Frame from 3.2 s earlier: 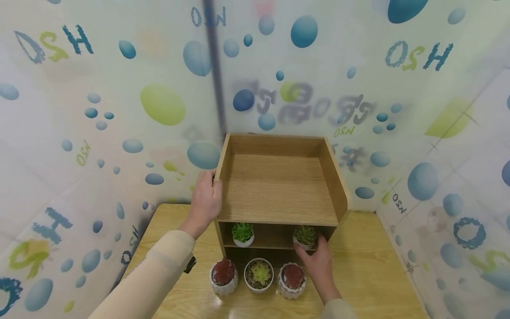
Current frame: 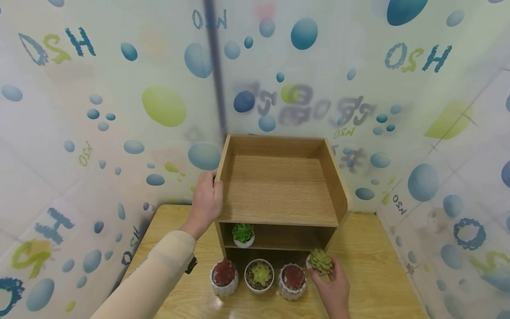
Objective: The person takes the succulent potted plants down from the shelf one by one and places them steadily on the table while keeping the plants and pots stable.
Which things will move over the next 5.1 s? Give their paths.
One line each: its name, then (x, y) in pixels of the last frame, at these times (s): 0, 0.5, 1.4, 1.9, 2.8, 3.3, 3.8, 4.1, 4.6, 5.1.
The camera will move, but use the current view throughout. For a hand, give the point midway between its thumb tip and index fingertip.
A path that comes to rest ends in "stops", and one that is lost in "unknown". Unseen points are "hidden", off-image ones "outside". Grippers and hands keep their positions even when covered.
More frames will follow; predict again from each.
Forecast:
olive-green succulent in small white pot: (320, 263) (321, 267) (324, 274) (324, 277) (323, 283) (321, 285) stops
right hand: (313, 262) (316, 267) (319, 272) (320, 277) (318, 285) (315, 287) (314, 289) stops

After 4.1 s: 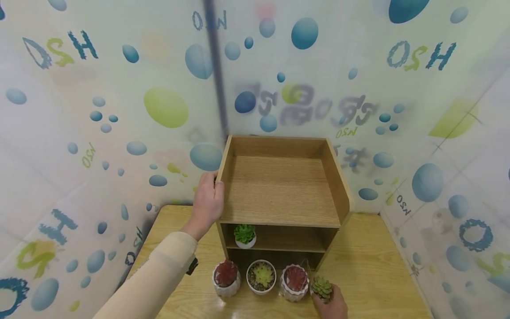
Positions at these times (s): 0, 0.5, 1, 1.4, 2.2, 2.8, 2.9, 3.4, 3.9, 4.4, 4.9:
right hand: (317, 291) (315, 290) (318, 293) (322, 282) (332, 253) (339, 228) (339, 225) (340, 214) (343, 198) (341, 190) (339, 186)

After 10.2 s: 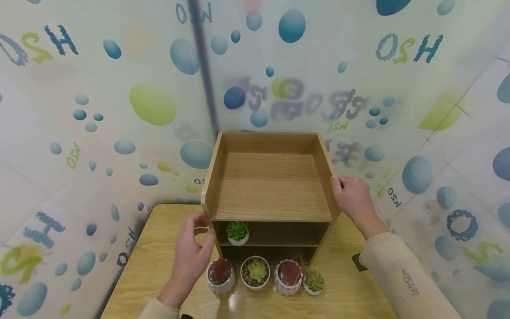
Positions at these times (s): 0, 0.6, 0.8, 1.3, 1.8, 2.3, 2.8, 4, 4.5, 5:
bright green succulent in small white pot: (237, 233) (237, 233) (237, 233) (237, 233) (237, 233) (237, 233) (238, 233) (238, 233) (238, 238) (236, 249)
left hand: (205, 224) (216, 232) (220, 233) (226, 233) (231, 232) (234, 229) (234, 229) (235, 230) (235, 236) (233, 247)

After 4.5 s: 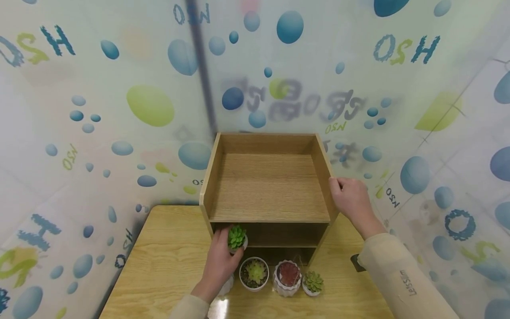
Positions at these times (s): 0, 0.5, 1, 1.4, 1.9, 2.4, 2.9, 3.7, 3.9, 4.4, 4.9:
bright green succulent in small white pot: (237, 239) (235, 250) (233, 262) (232, 271) (234, 282) (235, 290) (237, 294) (238, 299) stops
left hand: (233, 238) (231, 248) (230, 260) (230, 271) (232, 282) (233, 290) (233, 293) (236, 299) stops

